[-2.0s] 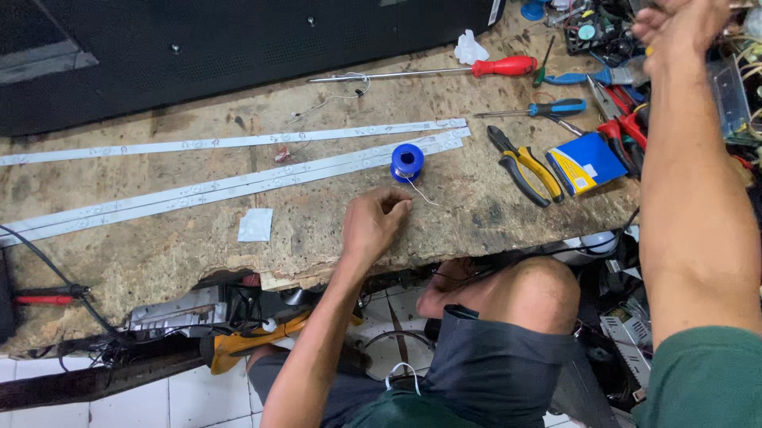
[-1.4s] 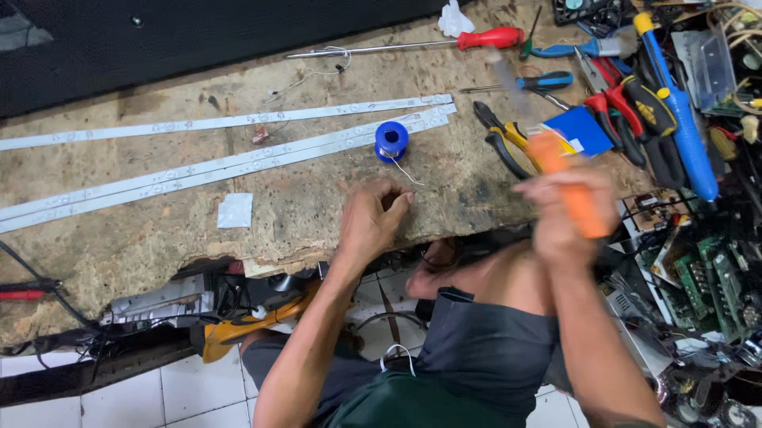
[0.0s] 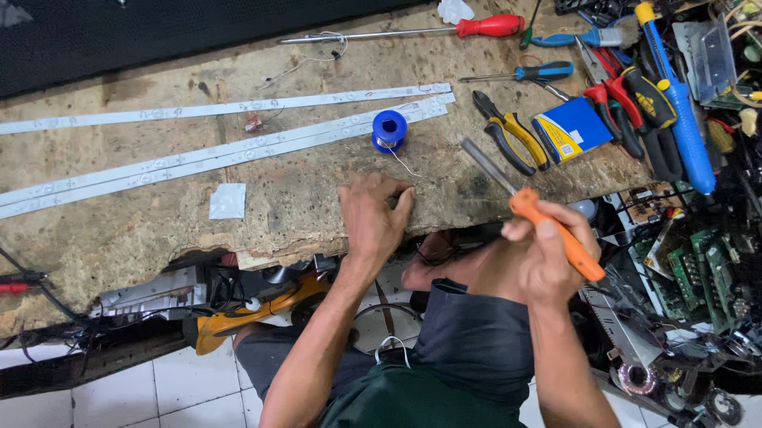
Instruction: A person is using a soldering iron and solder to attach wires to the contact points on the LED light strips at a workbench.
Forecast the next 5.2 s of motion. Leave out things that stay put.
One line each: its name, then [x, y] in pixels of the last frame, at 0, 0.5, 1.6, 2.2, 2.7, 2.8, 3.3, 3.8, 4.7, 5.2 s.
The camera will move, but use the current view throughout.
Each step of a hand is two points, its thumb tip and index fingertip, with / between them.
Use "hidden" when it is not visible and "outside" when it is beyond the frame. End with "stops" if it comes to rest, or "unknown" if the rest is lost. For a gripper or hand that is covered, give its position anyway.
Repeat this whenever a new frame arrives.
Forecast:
orange soldering iron: [531, 209] [508, 241] [498, 239] [499, 241] [495, 240] [495, 240] [497, 241] [493, 241] stops
right hand: [543, 221]/[542, 207] [518, 252]/[516, 240] [505, 252]/[503, 239] [507, 254]/[506, 240] [502, 253]/[501, 240] [502, 253]/[501, 240] [504, 254]/[505, 240] [500, 252]/[500, 242] stops

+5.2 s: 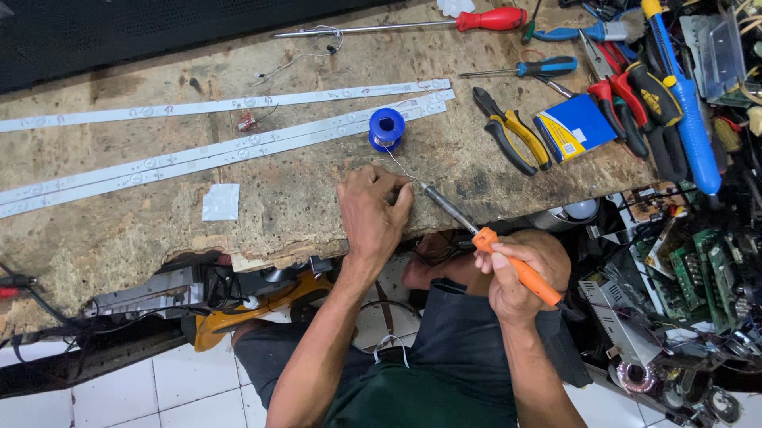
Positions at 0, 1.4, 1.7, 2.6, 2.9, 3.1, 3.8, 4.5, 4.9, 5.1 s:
orange soldering iron: [489, 243] [501, 220] [460, 199] [437, 197] [435, 195] [436, 191] [490, 208] [484, 252] [479, 253] [477, 252]
short thin dark wire: [412, 182] [418, 193] [419, 208] [415, 217] [412, 216] [415, 217] [406, 183] stops
left hand: [409, 191]/[408, 189] [420, 198]/[418, 188] [412, 202]/[408, 199] [409, 214]/[401, 194] [405, 217]/[411, 215] [411, 221]/[415, 219] [402, 192]/[404, 187] [406, 186]/[405, 183] stops
right hand: [495, 258]/[495, 245] [492, 248]/[500, 235] [429, 229]/[451, 208] [420, 215]/[425, 207] [419, 214]/[420, 204] [421, 213]/[425, 201] [473, 233]/[486, 225] [489, 272]/[484, 263] [484, 272]/[479, 264] [482, 270]/[478, 261]

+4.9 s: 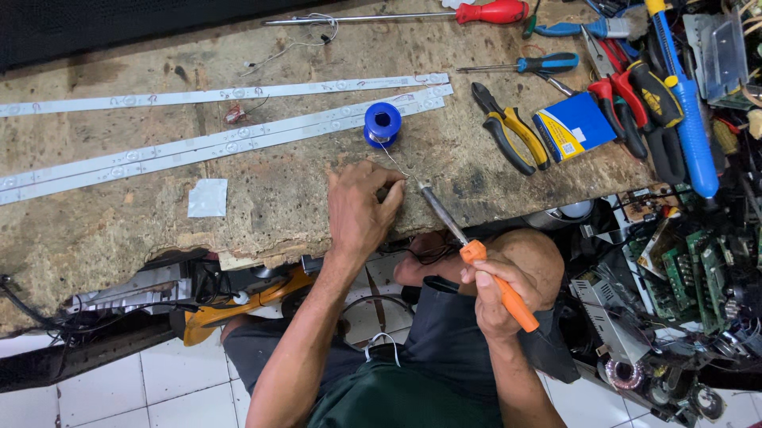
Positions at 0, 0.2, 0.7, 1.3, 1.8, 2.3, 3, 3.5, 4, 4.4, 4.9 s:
orange soldering iron: [476, 254] [474, 254] [471, 252] [471, 252] [471, 254] [469, 251] [469, 251] [469, 252] [468, 251] [475, 253] [519, 245]
right hand: [481, 274]/[476, 265] [479, 272]/[475, 263] [476, 271]/[471, 263] [476, 271]/[472, 263] [475, 273]/[470, 265] [472, 270]/[470, 261] [473, 270]/[470, 261] [474, 272]/[469, 264] [472, 271]/[468, 263] [479, 275]/[475, 266] [528, 266]/[523, 255]

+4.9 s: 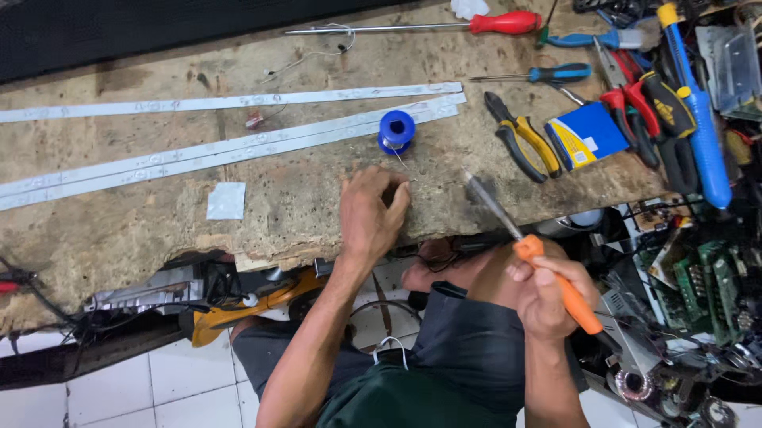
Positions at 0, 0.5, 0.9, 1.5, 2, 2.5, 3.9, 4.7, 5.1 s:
orange soldering iron: [531, 251] [701, 111] outside outside stops
yellow and black cutting pliers: [518, 133] [518, 133] [518, 133] [515, 129] [485, 180] [444, 218] [442, 214] [436, 216] [436, 216]
left hand: [407, 188]/[405, 187] [406, 187]/[407, 188] [403, 186]/[406, 185] [405, 179]/[407, 178] [404, 182]/[404, 181] [405, 184]/[404, 185] [398, 175]/[398, 169] stops
right hand: [540, 272]/[535, 261] [727, 108]/[719, 114] outside [502, 151]/[524, 153] [462, 197]/[475, 213] [438, 237]/[436, 247] [423, 230]/[426, 248] [420, 231]/[421, 247] [420, 231]/[431, 251]

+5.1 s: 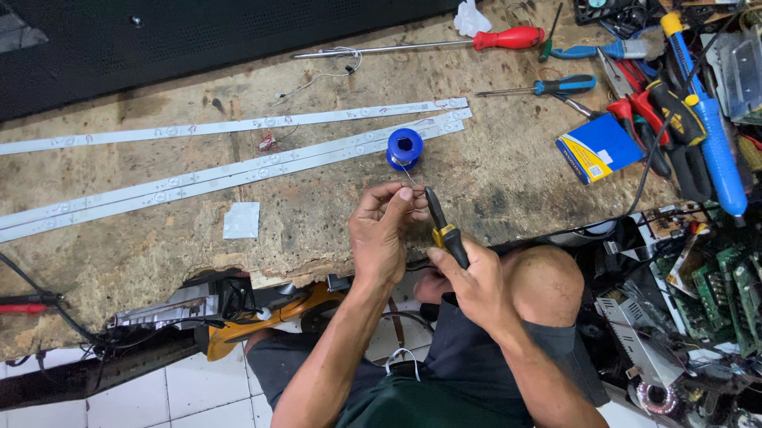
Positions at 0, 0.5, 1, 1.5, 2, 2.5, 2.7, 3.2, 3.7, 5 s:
yellow and black cutting pliers: [445, 232] [498, 170] [518, 160] [518, 160] [518, 160] [501, 152] [503, 153] [542, 166] [505, 148] [507, 151]
blue solder spool: [405, 149] [405, 149] [405, 149] [472, 134] [445, 154] stops
left hand: [408, 190]/[403, 186] [399, 189]/[399, 184] [399, 185]/[406, 179] [386, 172]/[391, 166] [365, 177]/[367, 159] [360, 176]/[365, 159] [361, 180]/[365, 163] [365, 180]/[367, 167] [343, 144]/[350, 136] [426, 127]/[422, 124]
right hand: [430, 246]/[442, 265] [490, 185]/[516, 190] [418, 159]/[415, 124] [468, 149]/[472, 107] [496, 130]/[497, 115] [504, 176]/[527, 162] [504, 174]/[521, 161] [451, 170]/[446, 149] [497, 161]/[505, 136] [504, 169]/[519, 130]

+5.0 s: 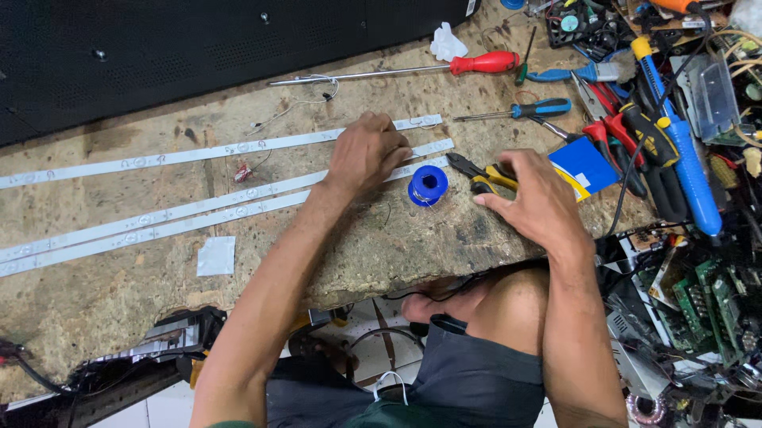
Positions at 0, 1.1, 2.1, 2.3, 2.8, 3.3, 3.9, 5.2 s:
yellow and black cutting pliers: [486, 180] [487, 148] [409, 229] [410, 229] [405, 229] [409, 225] [404, 231] [406, 232]
short thin red wire: hidden [392, 144] [369, 205] stops
left hand: [405, 153]/[401, 149] [389, 152]/[393, 149] [376, 207]/[374, 195] [373, 204]/[369, 191] [356, 209]/[358, 201] [359, 208]/[357, 200] [367, 209]/[360, 198] [372, 209]/[366, 202]
right hand: [484, 196]/[497, 157] [461, 171]/[475, 179] [403, 249]/[424, 245] [406, 248]/[431, 247] [409, 248]/[420, 239] [432, 254]/[427, 226] [404, 245]/[426, 246] [409, 253]/[432, 249]

